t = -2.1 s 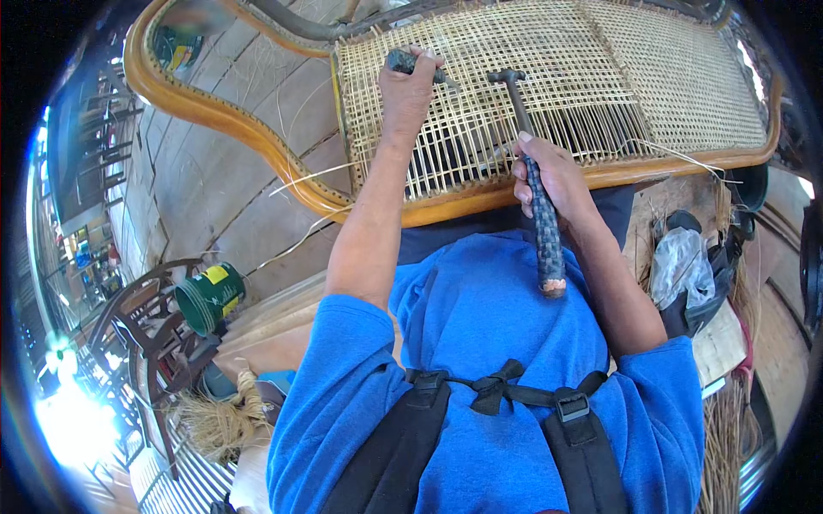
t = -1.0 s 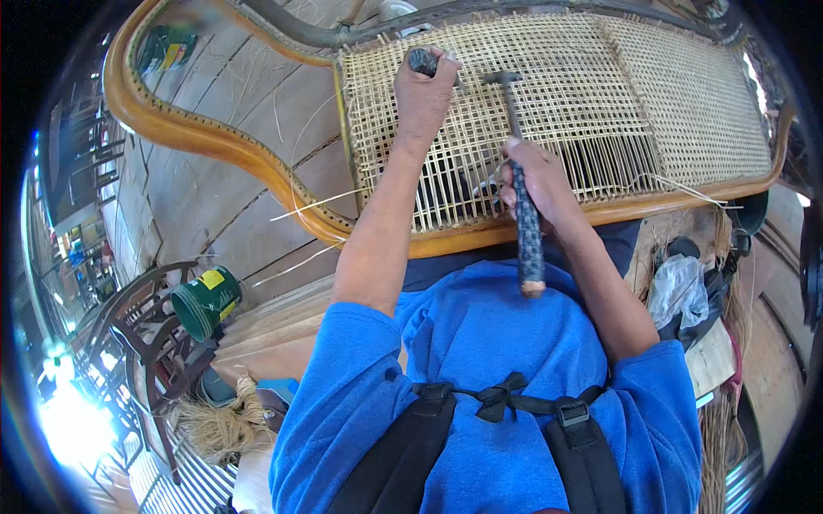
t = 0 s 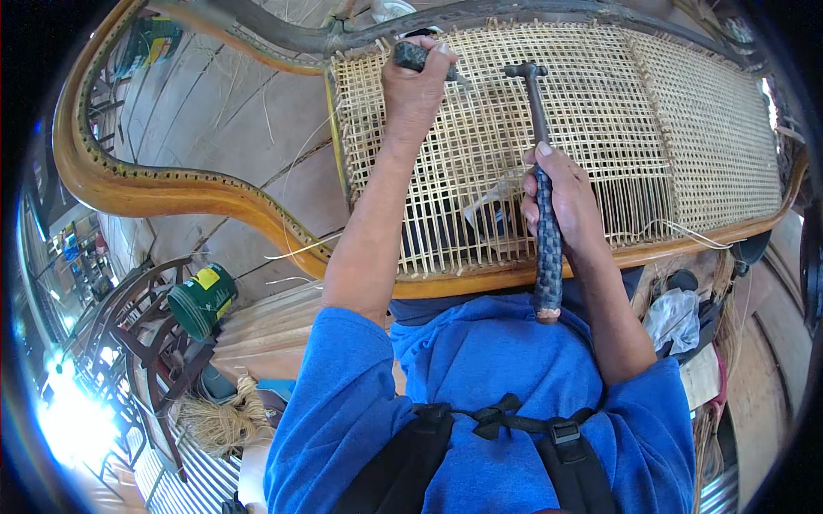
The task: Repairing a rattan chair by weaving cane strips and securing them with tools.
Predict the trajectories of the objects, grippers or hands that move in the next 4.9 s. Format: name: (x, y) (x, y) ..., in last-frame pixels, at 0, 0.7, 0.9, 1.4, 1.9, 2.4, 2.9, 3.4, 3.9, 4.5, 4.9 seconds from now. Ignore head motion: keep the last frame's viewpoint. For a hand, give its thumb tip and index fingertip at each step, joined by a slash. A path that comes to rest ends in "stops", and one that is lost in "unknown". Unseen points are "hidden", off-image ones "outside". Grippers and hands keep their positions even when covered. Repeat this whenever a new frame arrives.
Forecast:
small hammer with wrapped handle: (544, 190) (549, 245) (549, 254) (549, 256) (553, 262) (553, 275) (553, 269) (543, 266) (545, 244) (529, 224) (563, 232)
small knife with dark taped handle: (430, 66) (410, 125) (414, 136) (421, 147) (430, 143) (431, 156) (440, 136) (450, 121) (432, 106) (432, 95) (388, 111)
left hand: (443, 50)/(433, 48) (420, 104)/(422, 109) (425, 116)/(430, 123) (427, 123)/(433, 126) (454, 126)/(454, 129) (442, 131)/(448, 144) (460, 116)/(465, 129) (477, 113)/(467, 116) (447, 89)/(450, 97) (445, 75)/(453, 84) (397, 88)/(408, 94)
right hand: (543, 146)/(528, 165) (547, 207)/(533, 218) (547, 216)/(533, 226) (548, 219)/(535, 229) (551, 222)/(537, 233) (553, 237)/(540, 249) (550, 227)/(535, 237) (540, 229)/(523, 238) (542, 206)/(531, 221) (529, 179)/(513, 192) (566, 188)/(547, 199)

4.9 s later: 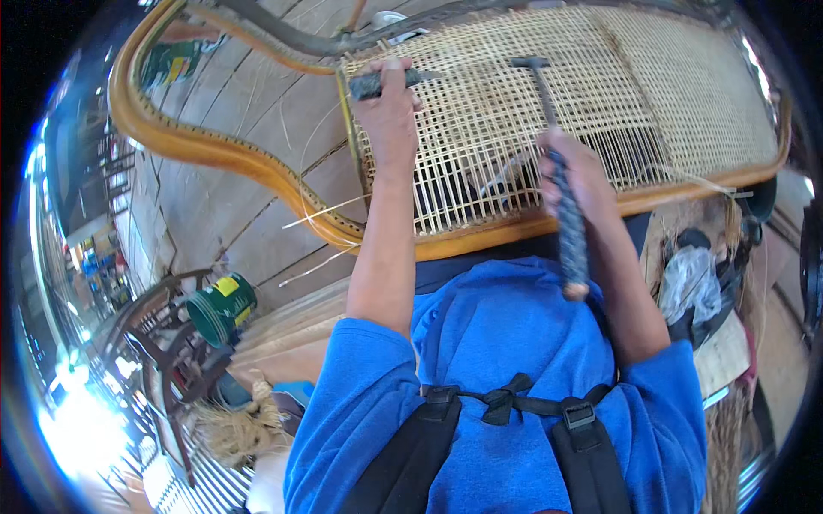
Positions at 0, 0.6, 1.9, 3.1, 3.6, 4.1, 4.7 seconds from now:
small hammer with wrapped handle: (559, 176) (646, 301) hidden hidden hidden hidden hidden
small knife with dark taped handle: (392, 81) (607, 244) (561, 182) (514, 149) (559, 147) (534, 175) (548, 168)
left hand: (398, 62)/(408, 67) (616, 263)/(624, 239) (368, 204)/(357, 203) (376, 184)/(366, 181) (443, 164)/(439, 154) (480, 156)/(477, 152) (492, 147)/(488, 144)
right hand: (554, 133)/(540, 148) (634, 322)/(640, 321) (567, 182)/(579, 176) (511, 139)/(528, 145) (562, 156)/(559, 147) (538, 190)/(548, 181) (548, 176)/(561, 171)

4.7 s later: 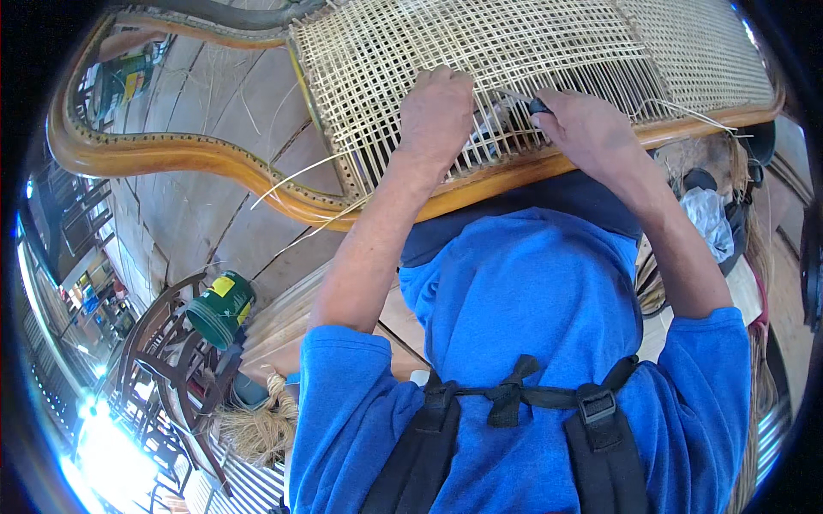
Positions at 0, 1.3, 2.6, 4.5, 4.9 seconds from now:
small knife with dark taped handle: (538, 108) (586, 111) (531, 82) (451, 141) (412, 113)
left hand: (470, 92)/(465, 89) (525, 152)/(515, 127) (421, 173)/(410, 149) (348, 167)/(337, 173) (345, 156)/(338, 164)
right hand: (539, 117)/(552, 111) (594, 124)/(594, 102) (533, 77)/(548, 73) (449, 117)/(469, 118) (424, 114)/(435, 110)

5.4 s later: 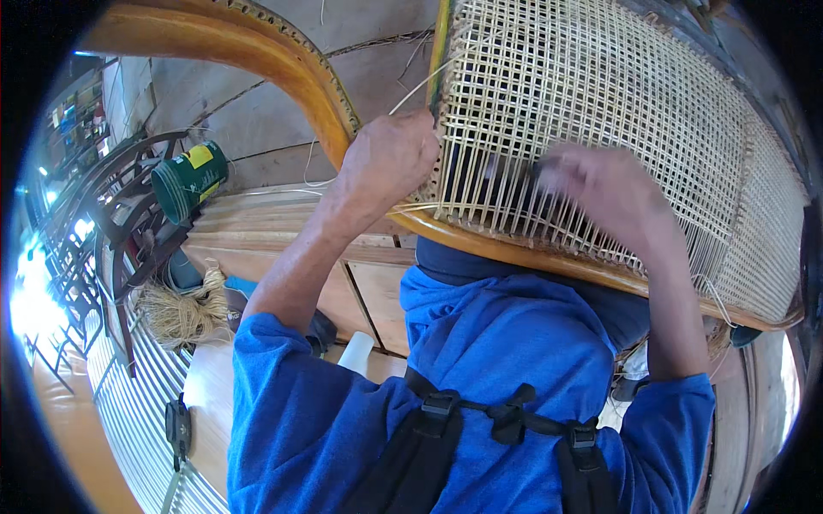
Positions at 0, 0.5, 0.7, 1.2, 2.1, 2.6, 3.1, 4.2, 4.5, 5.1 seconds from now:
small hammer with wrapped handle: hidden hidden hidden hidden hidden hidden hidden hidden (637, 366) (644, 328)
small knife with dark taped handle: (544, 168) (565, 170) (535, 229) (508, 209) (528, 164) (507, 169) (523, 188) (616, 286) (644, 240) (566, 167)
left hand: (429, 131)/(416, 135) (430, 132)/(423, 130) (436, 133)/(424, 132) (433, 132)/(419, 134) (458, 149)/(424, 104) (459, 144)/(426, 104) (468, 149)/(424, 102) (500, 203)/(489, 124) (632, 280)/(651, 208) (587, 168)/(601, 126)
right hand: (556, 178)/(555, 173) (576, 202)/(587, 207) (550, 187)/(567, 191) (532, 178)/(548, 180) (531, 184)/(536, 157) (511, 191)/(522, 173) (521, 208)/(530, 187) (627, 300)/(629, 271) (683, 324)/(678, 309) (609, 344)/(614, 341)

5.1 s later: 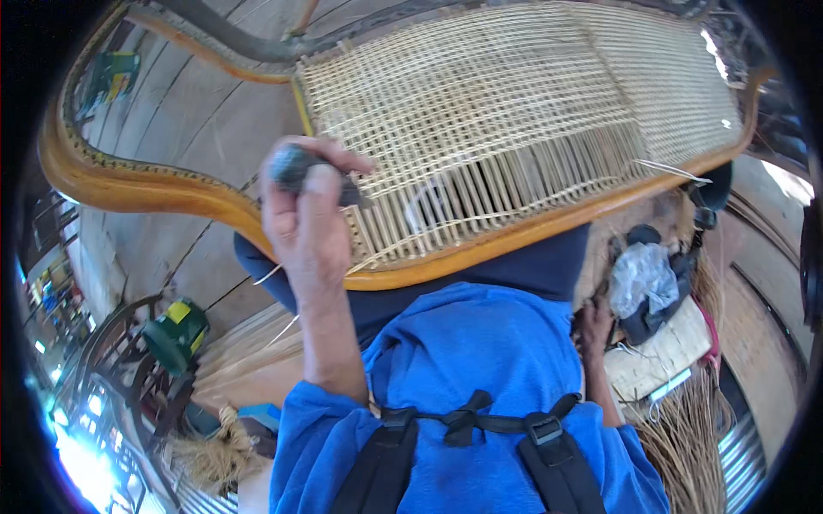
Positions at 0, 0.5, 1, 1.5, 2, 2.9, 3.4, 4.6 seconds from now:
small hammer with wrapped handle: (566, 255) (549, 226) (544, 210) (551, 207) (545, 190) (527, 253) (518, 254) (542, 243)
small knife with dark taped handle: (315, 177) (381, 159) (381, 158) (371, 159) (371, 146) (403, 135) (403, 136) (420, 126)
left hand: (331, 168)/(320, 140) (404, 134)/(394, 143) (397, 140)/(395, 147) (379, 123)/(388, 151) (377, 103)/(382, 124) (438, 128)/(407, 125) (431, 131)/(400, 125) (448, 117)/(422, 114)
right hand: (590, 302)/(596, 297) (542, 229)/(549, 226) (500, 214)/(516, 211) (526, 220)/(529, 210) (532, 198)/(535, 199) (520, 199)/(498, 201) (501, 194)/(476, 206) (534, 181)/(510, 195)

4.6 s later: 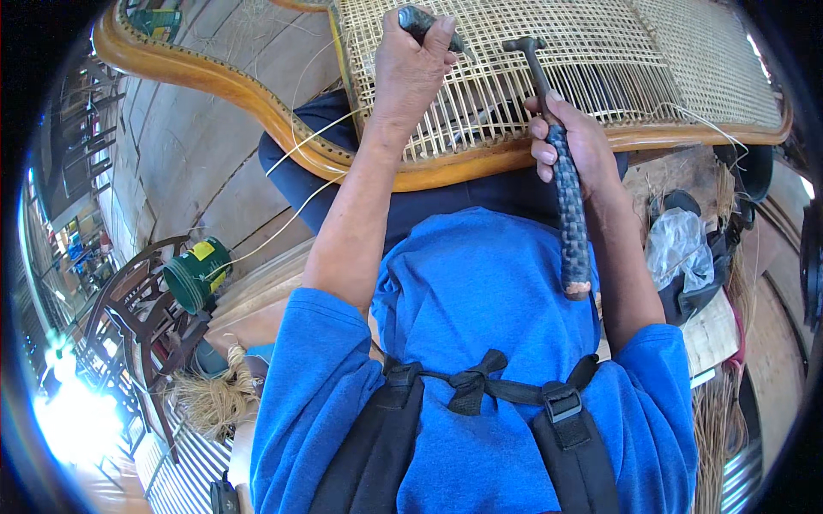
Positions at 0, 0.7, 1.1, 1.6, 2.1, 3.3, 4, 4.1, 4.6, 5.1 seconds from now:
small hammer with wrapped handle: (562, 154) (546, 164) (581, 115) (556, 135) (539, 108) (503, 163) (501, 169) (500, 173) (512, 149) (500, 154)
small knife with dark taped handle: (433, 32) (442, 40) (329, 40) (373, 49) (382, 34) (394, 38) (388, 53) (387, 54) (400, 33) (361, 53)
left hand: (458, 21)/(437, 25) (459, 32)/(439, 29) (323, 15)/(324, 6) (380, 10)/(383, 26) (397, 8)/(398, 20) (423, 29)/(394, 22) (399, 37)/(381, 36) (397, 37)/(379, 35) (412, 23)/(389, 22) (365, 33)/(352, 34)
right hand: (552, 92)/(528, 108) (537, 103)/(516, 121) (567, 110)/(557, 115) (526, 150)/(531, 138) (509, 116)/(523, 110) (489, 99)/(466, 119) (490, 105)/(468, 126) (487, 107)/(467, 129) (502, 89)/(482, 107) (484, 94)/(464, 111)

